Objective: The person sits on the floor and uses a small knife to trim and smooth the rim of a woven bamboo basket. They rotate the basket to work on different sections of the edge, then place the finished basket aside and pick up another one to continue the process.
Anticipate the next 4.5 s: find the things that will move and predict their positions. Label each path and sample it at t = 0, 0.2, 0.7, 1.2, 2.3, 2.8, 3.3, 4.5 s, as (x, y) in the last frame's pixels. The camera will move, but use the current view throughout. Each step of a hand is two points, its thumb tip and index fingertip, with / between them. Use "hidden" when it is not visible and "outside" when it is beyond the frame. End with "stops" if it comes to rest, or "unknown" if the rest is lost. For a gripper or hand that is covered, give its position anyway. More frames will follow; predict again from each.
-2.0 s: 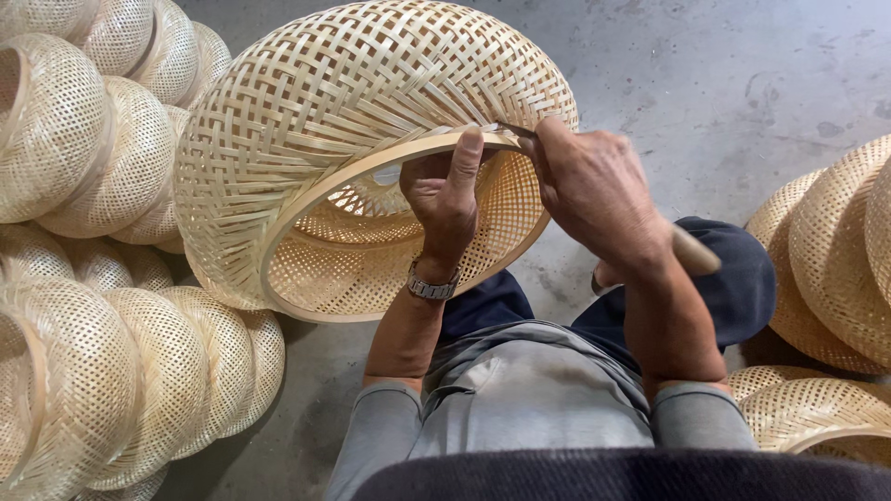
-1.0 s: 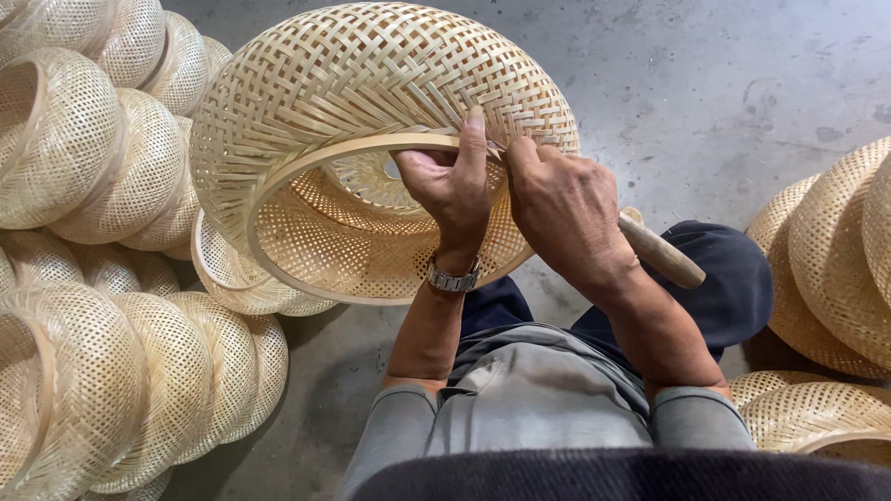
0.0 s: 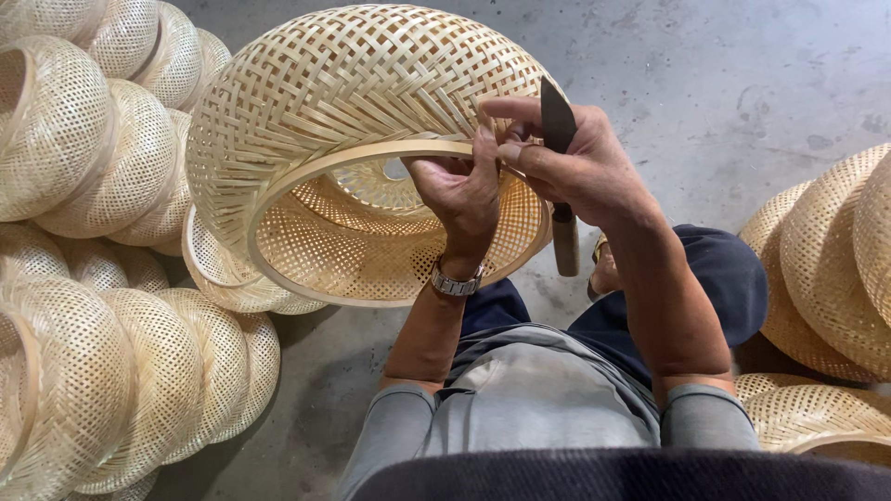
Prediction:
woven bamboo basket: (376, 156) (376, 156) (376, 156) (387, 148) (387, 130) (379, 145) (381, 145) (397, 137)
knife with wooden handle: (561, 177) (561, 177) (561, 176) hidden (600, 124) (572, 177) (562, 173) (604, 104)
left hand: (486, 134)/(445, 118) (488, 136)/(443, 117) (485, 139)/(447, 118) (466, 135)/(456, 146) (432, 107)/(445, 106) (454, 121)/(461, 109) (466, 131)/(462, 112) (416, 132)/(430, 118)
right hand: (513, 151)/(492, 112) (514, 154)/(491, 111) (511, 158)/(490, 117) (520, 152)/(555, 67) (561, 98)/(588, 62) (511, 160)/(518, 94) (498, 169)/(504, 103) (477, 96)/outside

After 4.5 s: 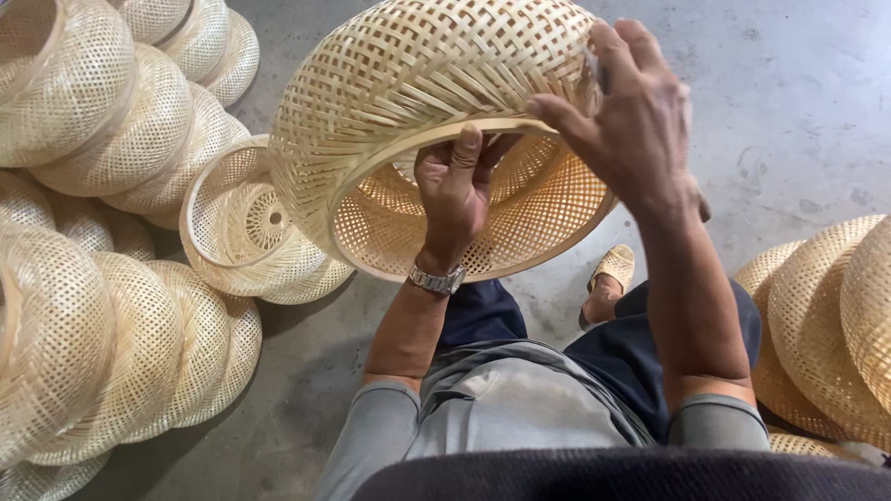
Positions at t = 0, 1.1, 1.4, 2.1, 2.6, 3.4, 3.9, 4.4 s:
woven bamboo basket: (445, 132) (501, 133) (514, 135) (515, 138) (513, 137) stops
knife with wooden handle: (647, 132) (721, 247) (748, 187) (737, 189) (730, 199) (685, 183) (685, 164) (694, 151)
left hand: (468, 129)/(484, 118) (520, 125)/(540, 124) (530, 134)/(552, 139) (538, 142)/(560, 138) (552, 132)/(552, 123) (534, 104)/(547, 109) (525, 101)/(540, 98) (521, 101)/(537, 102)
right hand: (529, 106)/(604, 26) (658, 211)/(655, 206) (630, 153)/(637, 149) (630, 143)/(640, 154) (619, 147)/(637, 150) (594, 132)/(614, 146) (592, 117)/(614, 132) (585, 108)/(597, 129)

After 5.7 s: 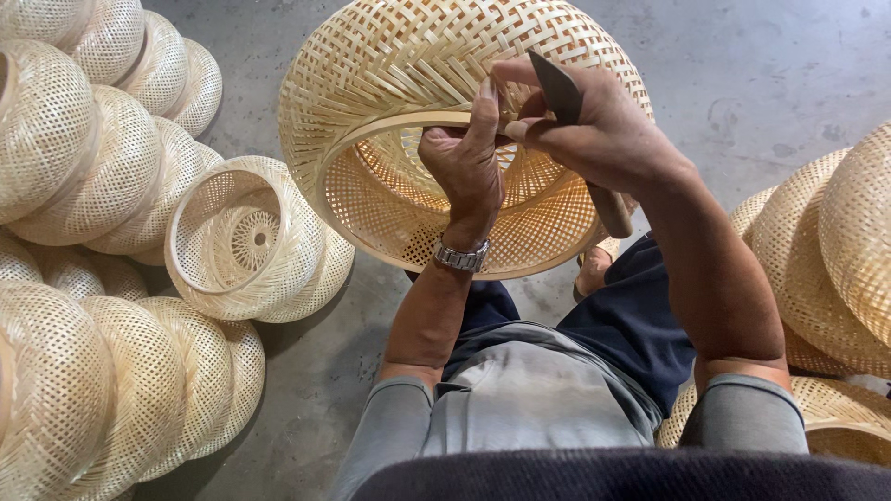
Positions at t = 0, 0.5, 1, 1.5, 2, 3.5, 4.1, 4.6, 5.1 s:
woven bamboo basket: (464, 134) (463, 134) (460, 132) (458, 134) (461, 131) (431, 141) stops
knife with wooden handle: (585, 146) (583, 142) (586, 147) (618, 107) (626, 131) (574, 137) (573, 142) (570, 132) (566, 137)
left hand: (485, 97)/(491, 86) (498, 101)/(503, 82) (491, 104)/(495, 96) (459, 115)/(490, 117) (442, 103)/(460, 94) (453, 129)/(465, 112) (455, 131)/(467, 114) (455, 132)/(466, 114) (447, 129)/(458, 111)
right hand: (516, 132)/(498, 72) (522, 129)/(497, 74) (519, 135)/(503, 83) (542, 137)/(595, 49) (555, 118)/(587, 63) (524, 100)/(536, 88) (520, 98)/(528, 97) (520, 97)/(521, 90) (520, 104)/(519, 97)

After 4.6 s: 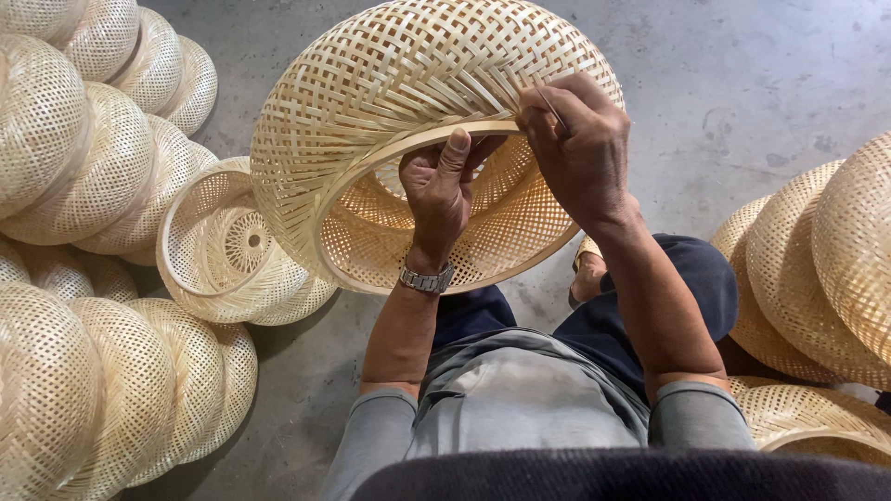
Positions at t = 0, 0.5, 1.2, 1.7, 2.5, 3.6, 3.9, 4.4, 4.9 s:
woven bamboo basket: (437, 143) (436, 143) (443, 151) (420, 125) (424, 145) (449, 147) (474, 146) (447, 116) (467, 116)
knife with wooden handle: (574, 139) (569, 143) (620, 151) (648, 155) hidden (640, 224) (656, 237) (603, 259) (583, 300)
left hand: (458, 137)/(469, 119) (450, 134)/(461, 115) (418, 167)/(424, 156) (428, 74)/(445, 76) (472, 126)/(486, 124) (526, 128)/(540, 128) (495, 119)/(484, 93) (494, 65)/(498, 54) (488, 32)/(470, 7)
right hand: (524, 103)/(525, 96) (524, 110)/(523, 103) (542, 102)/(574, 39) (589, 111)/(601, 92) (554, 125)/(610, 66) (588, 178)/(614, 113) (613, 178)/(633, 136) (584, 203)/(621, 164) (581, 247)/(574, 243)

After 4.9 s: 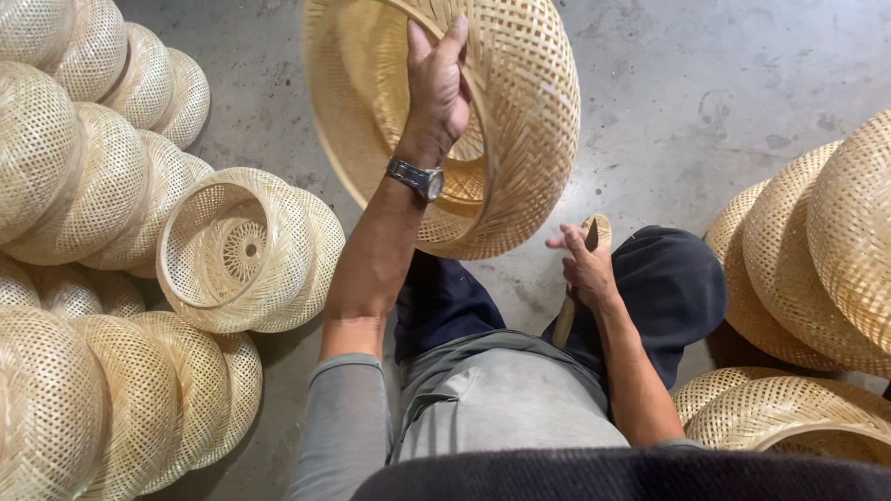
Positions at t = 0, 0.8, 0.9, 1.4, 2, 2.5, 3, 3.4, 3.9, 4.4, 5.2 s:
woven bamboo basket: (443, 104) (525, 117) (527, 117) (520, 132) (487, 131) (420, 135) (475, 124) (480, 140) (461, 144) (443, 153) (461, 153)
knife with wooden handle: (575, 285) (560, 286) (560, 284) (557, 279) (556, 270) (520, 268) (587, 228) (593, 246) (596, 234) (579, 139) (583, 142)
left hand: (456, 16)/outside (478, 46)/(485, 18) (477, 50)/(484, 22) (465, 59)/(475, 39) (400, 61)/(414, 46) (315, 145)/(346, 113) (339, 186)/(367, 160) (361, 188)/(391, 165) (352, 205)/(380, 186) (338, 222)/(365, 204) (353, 228)/(370, 217)
right hand: (570, 231)/(564, 228) (563, 230)/(550, 245) (567, 226)/(550, 244) (562, 220)/(552, 241) (561, 213)/(542, 237) (527, 195)/(498, 198) (603, 185)/(578, 171) (612, 194)/(586, 187) (625, 184)/(592, 185) (515, 116)/(542, 70) (546, 138)/(547, 138)

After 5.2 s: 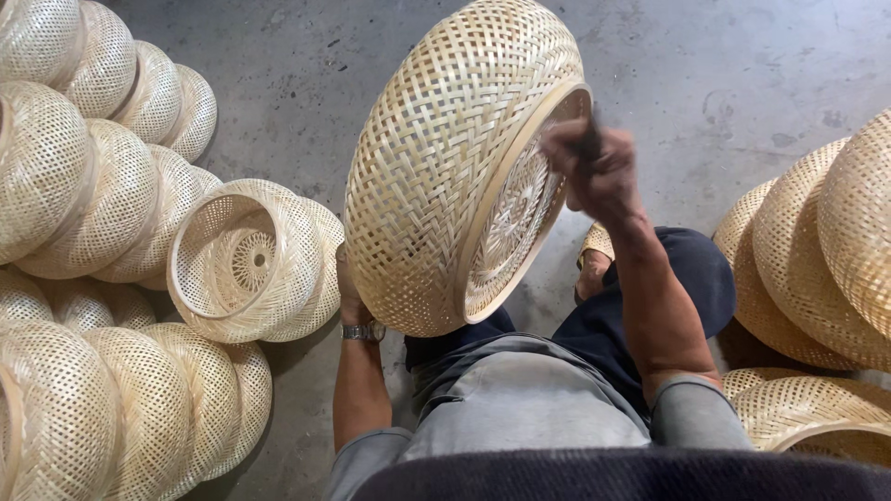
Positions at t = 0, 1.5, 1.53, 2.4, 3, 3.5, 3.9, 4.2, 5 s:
woven bamboo basket: (466, 164) (450, 152) (450, 151) (466, 152) (449, 154) (455, 168) (472, 180) (485, 198) (424, 147)
knife with wooden handle: (588, 150) (623, 86) (625, 85) (645, 91) (668, 99) (680, 98) (701, 116) (685, 100) (706, 133)
left hand: (361, 239)/(378, 228) (319, 215)/(357, 220) (319, 216)/(358, 219) (331, 216)/(371, 218) (324, 227)/(359, 233) (329, 254)/(353, 254) (343, 266)/(366, 267) (346, 271)/(374, 283) (323, 254)/(355, 241)
right hand: (551, 148)/(552, 147) (603, 28)/outside (608, 18)/(590, 8) (615, 41)/outside (649, 26)/outside (632, 46)/outside (652, 51)/outside (637, 69)/(599, 28) (690, 54)/(679, 27)

